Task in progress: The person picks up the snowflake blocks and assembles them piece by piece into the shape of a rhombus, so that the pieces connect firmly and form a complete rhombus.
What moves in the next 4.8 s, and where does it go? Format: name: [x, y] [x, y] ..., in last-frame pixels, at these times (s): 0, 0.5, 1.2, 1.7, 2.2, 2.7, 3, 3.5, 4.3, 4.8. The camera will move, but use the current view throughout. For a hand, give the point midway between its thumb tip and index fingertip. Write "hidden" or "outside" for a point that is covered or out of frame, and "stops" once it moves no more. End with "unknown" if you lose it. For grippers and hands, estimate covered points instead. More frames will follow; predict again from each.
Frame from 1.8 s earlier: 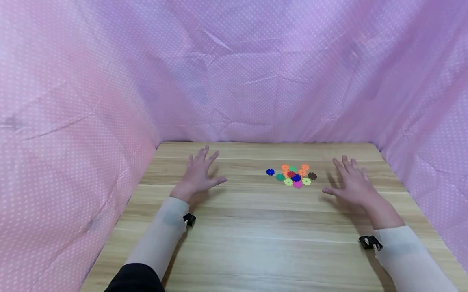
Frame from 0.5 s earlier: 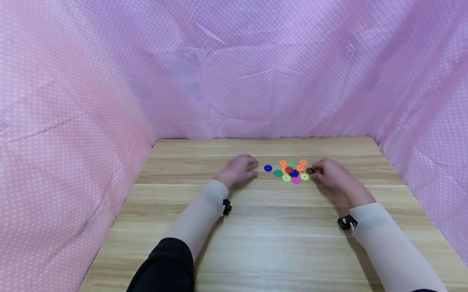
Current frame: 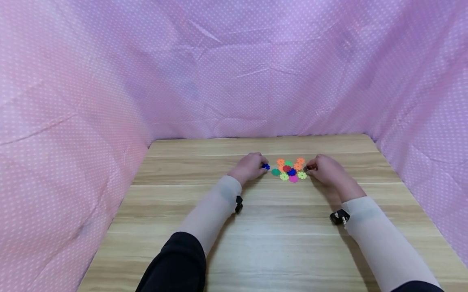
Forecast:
brown snowflake block: [308, 169] [307, 169] [277, 163] [271, 167] stops
red snowflake block: [287, 169] [287, 169] hidden hidden hidden hidden hidden [286, 168] [282, 165] [276, 166]
left hand: [267, 168] [266, 171] [256, 166] [260, 168] stops
right hand: [307, 170] [307, 171] [278, 164] [272, 166] [271, 168] [271, 169] [283, 169] [285, 168] [283, 166] [276, 167]

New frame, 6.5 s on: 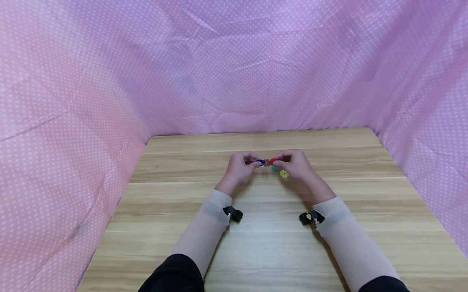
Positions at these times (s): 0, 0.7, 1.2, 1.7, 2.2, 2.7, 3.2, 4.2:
blue snowflake block: [260, 162] [259, 162] [259, 161] [259, 161] [260, 160] [260, 161] [261, 161] [259, 177]
brown snowflake block: [266, 162] [265, 163] [265, 162] [265, 162] [266, 161] [266, 161] [266, 162] [265, 173]
orange snowflake block: hidden [301, 158] [308, 161] [301, 159] [288, 158] [281, 160] [279, 161] [274, 165]
right hand: [273, 161] [303, 161] [307, 164] [304, 159] [290, 157] [283, 159] [281, 161] [276, 163]

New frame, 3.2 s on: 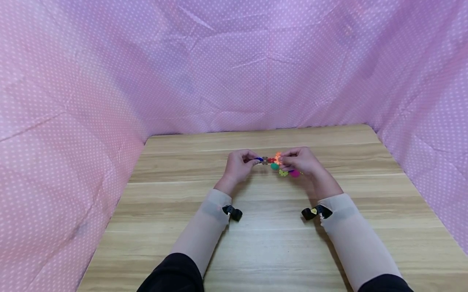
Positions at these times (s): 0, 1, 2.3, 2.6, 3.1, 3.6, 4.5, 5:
blue snowflake block: [260, 160] [257, 176] [252, 178] [252, 178] [250, 177] [250, 177] [257, 183] [259, 186]
brown snowflake block: [265, 161] [264, 172] [257, 173] [257, 173] [255, 172] [255, 172] [260, 177] [261, 179]
red snowflake block: [271, 161] [268, 168] [262, 169] [262, 169] [260, 168] [260, 168] [262, 171] [262, 173]
orange snowflake block: [278, 160] [273, 164] [267, 166] stops
orange snowflake block: hidden hidden [293, 162] [290, 163] [277, 161] [271, 162] stops
right hand: [279, 159] [275, 162] [290, 162] [291, 164] [278, 162] [272, 163] [271, 163] [282, 162]

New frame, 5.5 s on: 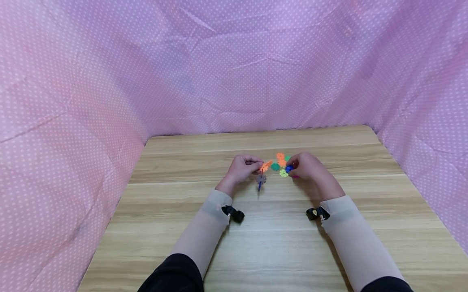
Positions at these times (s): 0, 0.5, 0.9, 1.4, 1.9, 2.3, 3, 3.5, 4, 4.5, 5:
blue snowflake block: [289, 169] [287, 166] [281, 162] [277, 163] stops
brown snowflake block: hidden hidden hidden hidden hidden hidden hidden [290, 165] [291, 165] [290, 162] [284, 158]
right hand: [287, 170] [287, 165] [282, 160] [278, 161] [276, 163] [275, 162] [281, 157] [291, 166] [291, 166] [290, 162] [286, 158]

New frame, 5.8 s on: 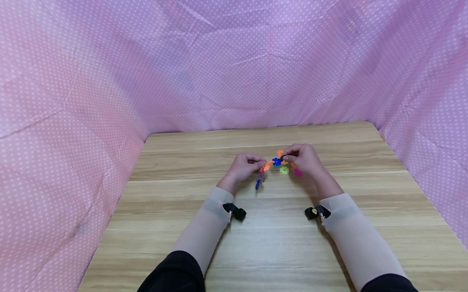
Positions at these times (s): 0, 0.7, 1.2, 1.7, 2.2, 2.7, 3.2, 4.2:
blue snowflake block: [257, 185] [266, 192] [267, 201] [269, 200] [267, 201] [265, 203] [262, 204] [287, 212]
brown snowflake block: [260, 178] [266, 184] [266, 193] [268, 193] [266, 195] [265, 196] [263, 197] [282, 205]
red snowflake block: [263, 172] [265, 177] [265, 186] [265, 186] [264, 187] [264, 190] [262, 190] [277, 199]
orange snowflake block: [266, 167] [267, 171] [263, 179] [263, 178] [263, 180] [263, 182] [262, 183] [272, 193]
orange snowflake block: [271, 163] [272, 167] [267, 173] [267, 173] [267, 174] [267, 176] [267, 176] [272, 185]
blue snowflake block: [276, 161] [277, 163] [272, 169] [271, 168] [271, 170] [272, 171] [272, 173] [272, 178]
brown snowflake block: [283, 157] [282, 157] [275, 162] [273, 162] [273, 164] [275, 166] [275, 167] [272, 171]
orange snowflake block: [294, 165] [294, 165] [295, 165] [296, 165] [293, 163] [281, 160] [280, 163] [273, 167]
right hand: [283, 157] [282, 157] [276, 160] [294, 163] [292, 161] [281, 158] [279, 160] [273, 163]

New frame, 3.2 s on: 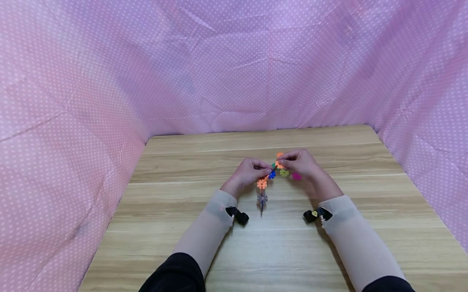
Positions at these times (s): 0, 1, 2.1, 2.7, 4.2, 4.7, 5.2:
blue snowflake block: [262, 205] [287, 214] [291, 205] [294, 202] [305, 194] [302, 193] [302, 198]
brown snowflake block: [263, 199] [281, 206] [284, 198] [286, 197] [297, 190] [294, 191] [295, 194]
red snowflake block: [262, 191] [277, 201] [278, 193] [280, 192] [290, 189] [287, 188] [287, 191]
orange snowflake block: [262, 184] [272, 194] [271, 188] [272, 187] [282, 187] stops
orange snowflake block: [267, 178] [272, 187] [270, 182] [271, 181] [278, 180] stops
orange snowflake block: [279, 165] [273, 168] [267, 162] stops
yellow-green snowflake block: hidden hidden [307, 168] [284, 162] [272, 164] stops
left hand: [271, 171] [270, 163] [264, 160] stops
right hand: [278, 162] [273, 165] [310, 171] [288, 163] [272, 167] [286, 173] [288, 177]

